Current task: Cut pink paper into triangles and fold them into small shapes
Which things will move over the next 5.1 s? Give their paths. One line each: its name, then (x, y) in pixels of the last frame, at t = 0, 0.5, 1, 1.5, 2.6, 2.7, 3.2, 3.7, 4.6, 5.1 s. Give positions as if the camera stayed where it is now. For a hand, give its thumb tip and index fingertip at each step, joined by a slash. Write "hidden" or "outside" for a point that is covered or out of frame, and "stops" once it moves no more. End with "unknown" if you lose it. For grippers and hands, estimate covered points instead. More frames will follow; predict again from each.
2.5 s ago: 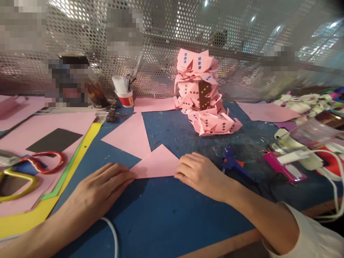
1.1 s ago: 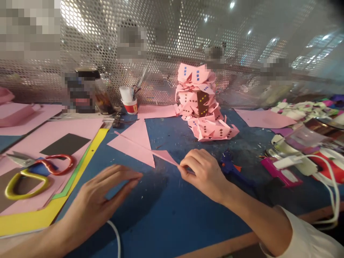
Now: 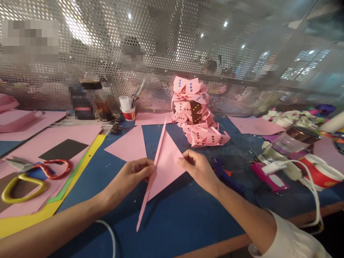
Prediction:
pink paper triangle with folded edge: (163, 165) (163, 178) (164, 182) (158, 177) (159, 176) (159, 175) stops
left hand: (160, 166)/(154, 176) (154, 171)/(160, 171) (152, 169)/(156, 169) (149, 165)/(152, 168) (149, 167)/(154, 167) (149, 166)/(155, 167) (152, 170)/(159, 171) (158, 177)/(160, 171) (151, 193)/(159, 179) (151, 194)/(159, 180)
right hand: (178, 159)/(185, 166) (183, 158)/(178, 150) (178, 164)/(178, 167) (162, 206)/(162, 179) (175, 181)/(163, 179) (174, 180)/(164, 179) (166, 183)/(167, 186) (166, 177)/(168, 173) (170, 182)/(163, 184) (170, 183)/(163, 183)

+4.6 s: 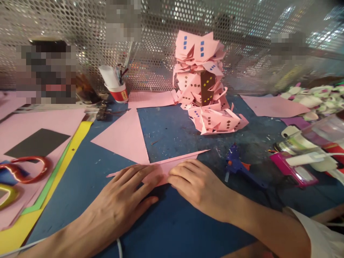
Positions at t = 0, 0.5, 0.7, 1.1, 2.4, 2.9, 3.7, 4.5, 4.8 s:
left hand: (154, 195)/(163, 177) (154, 195)/(163, 178) (155, 195)/(163, 177) (155, 195)/(162, 178) (155, 194)/(164, 179) (154, 195)/(165, 179) (155, 196)/(164, 183) (161, 180)/(162, 184) (163, 178)/(164, 177)
right hand: (177, 182)/(169, 184) (177, 183)/(168, 182) (178, 182)/(168, 182) (178, 182)/(168, 180) (174, 187)/(169, 186) (175, 188)/(170, 188) (176, 187)/(173, 188) (174, 178)/(173, 177) (174, 179)/(174, 177)

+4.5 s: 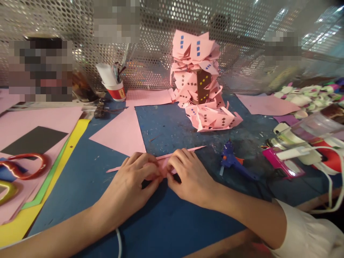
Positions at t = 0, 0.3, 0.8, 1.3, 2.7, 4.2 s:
left hand: (159, 174)/(160, 178) (161, 172)/(162, 172) (155, 176)/(159, 175) (151, 178)/(158, 174) (146, 180)/(157, 177) (157, 171)/(164, 161)
right hand: (172, 173)/(171, 172) (172, 173)/(171, 171) (177, 173)/(174, 171) (182, 173)/(175, 170) (187, 172)/(176, 171) (178, 157)/(175, 156)

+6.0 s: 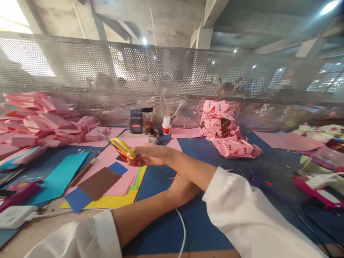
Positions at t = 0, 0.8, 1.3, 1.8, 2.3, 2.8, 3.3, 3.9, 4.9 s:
pink paper triangle with folded edge: (173, 178) (201, 170) (193, 147) (190, 144) (190, 141) (195, 146) (191, 142) (196, 148) (198, 148)
scissors with red and yellow handles: (119, 147) (233, 163) (221, 174) (221, 176) stops
left hand: (201, 183)/(202, 183) (198, 169)/(194, 168) (192, 153)/(185, 152) (188, 148)/(182, 149) (188, 147)/(181, 148) (192, 152)/(186, 151) (189, 148)/(183, 149) (193, 154)/(188, 153) (195, 153)/(190, 152)
right hand: (125, 157)/(129, 160) (228, 173)/(222, 169) (220, 178)/(221, 181) (219, 181)/(223, 184) (219, 182)/(223, 184) (220, 184)/(223, 186) (221, 183)/(224, 185) (221, 184)/(223, 186) (223, 186)/(220, 185)

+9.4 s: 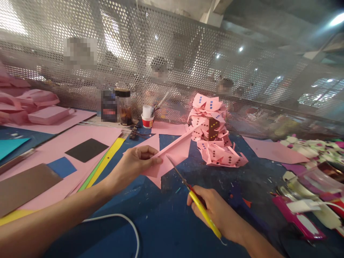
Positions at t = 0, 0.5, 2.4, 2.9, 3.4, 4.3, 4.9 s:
pink paper triangle with folded edge: (171, 156) (172, 156) (159, 178) (157, 184) (155, 191) (174, 182) (171, 187)
scissors with red and yellow handles: (194, 194) (194, 193) (163, 188) (55, 175) (64, 174) stops
left hand: (166, 161)/(161, 159) (166, 162)/(160, 158) (167, 180)/(165, 178) unknown
right hand: (193, 207)/(191, 209) (194, 206)/(190, 209) (145, 202)/(155, 194) (35, 191)/(68, 173) (149, 172)/(144, 173) (189, 182)/(191, 183) (180, 196)/(180, 193)

